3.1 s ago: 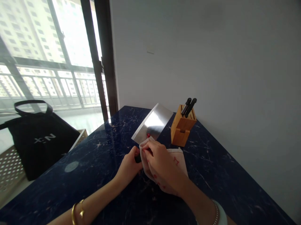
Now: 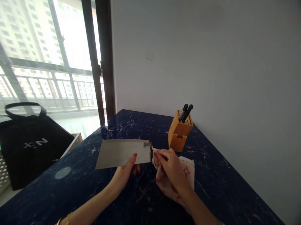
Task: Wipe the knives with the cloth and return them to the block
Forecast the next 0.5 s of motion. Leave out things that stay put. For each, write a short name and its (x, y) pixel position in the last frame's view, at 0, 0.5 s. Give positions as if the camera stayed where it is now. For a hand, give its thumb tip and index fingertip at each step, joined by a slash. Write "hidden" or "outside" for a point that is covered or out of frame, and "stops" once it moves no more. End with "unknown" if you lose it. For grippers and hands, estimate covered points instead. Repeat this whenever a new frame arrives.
right hand: (157, 153)/(153, 154) (165, 148)/(162, 149)

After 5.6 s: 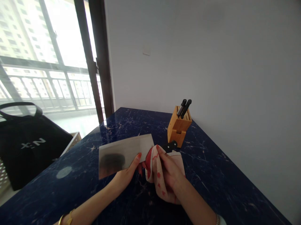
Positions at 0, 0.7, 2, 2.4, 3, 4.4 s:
steel cleaver with black handle: (133, 153) (131, 152) (133, 157) (131, 153) (129, 150) (129, 147)
red and white patterned cloth: (163, 173) (165, 170) (164, 172) (163, 172) (169, 169) (162, 167)
left hand: (140, 154)/(144, 169) (137, 152)/(143, 168) (143, 158)/(142, 179) (139, 154)/(146, 169) (136, 150)/(141, 166) (134, 149)/(140, 154)
right hand: (157, 147)/(154, 149) (169, 142)/(169, 143) (158, 148)/(154, 149) (162, 144)/(163, 151) (174, 139)/(177, 149) (159, 151)/(155, 146)

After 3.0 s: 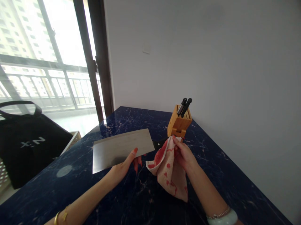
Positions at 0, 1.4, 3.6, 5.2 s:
red and white patterned cloth: (169, 167) (162, 165) (166, 160) (168, 161)
left hand: (136, 148)/(141, 164) (134, 148)/(141, 153) (137, 149)/(142, 156) (137, 150)/(144, 161)
right hand: (174, 137)/(178, 147) (159, 149)/(155, 145) (174, 140)/(167, 144) (175, 137)/(178, 140)

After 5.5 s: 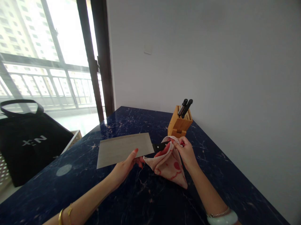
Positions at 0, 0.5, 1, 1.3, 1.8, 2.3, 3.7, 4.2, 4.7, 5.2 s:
red and white patterned cloth: (168, 162) (167, 165) (166, 163) (163, 161) (158, 165) (163, 164) (157, 161) (157, 165) (158, 165) (166, 164)
left hand: (137, 150)/(144, 160) (136, 147)/(140, 151) (135, 147)/(139, 150) (135, 148)/(143, 153) unknown
right hand: (173, 140)/(182, 145) (172, 143)/(180, 146) (173, 138)/(172, 139) (171, 139)/(168, 141) (158, 147)/(157, 146) (168, 141)/(170, 142) (163, 143)/(161, 143) (160, 145)/(158, 146) (165, 142)/(165, 151) (174, 139)/(174, 146)

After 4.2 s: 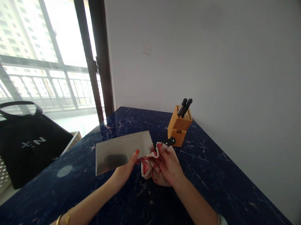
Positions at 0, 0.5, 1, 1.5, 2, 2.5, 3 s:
steel cleaver with black handle: (131, 149) (133, 152) (133, 152) (133, 153) (126, 146) (127, 144) (140, 153)
red and white patterned cloth: (157, 166) (158, 166) (166, 165) (166, 164) (165, 162) (168, 158) (168, 158)
right hand: (160, 145)/(157, 147) (165, 142)/(164, 151) (174, 139)/(174, 146) (174, 141)/(171, 142) (174, 143)/(176, 145) (163, 139)/(167, 131) (171, 178)/(172, 167)

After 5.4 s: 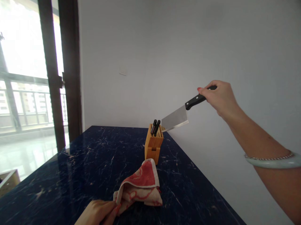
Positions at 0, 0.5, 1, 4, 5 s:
steel cleaver with black handle: (179, 115) (169, 118) (161, 124) (171, 121) (171, 121)
wooden knife block with knives: (153, 144) (153, 144) (153, 144) (163, 143) (162, 143)
right hand: (199, 90)/(203, 93) (177, 91)/(180, 91) (163, 109)/(165, 110) (158, 144)/(173, 139) (158, 149)/(173, 141)

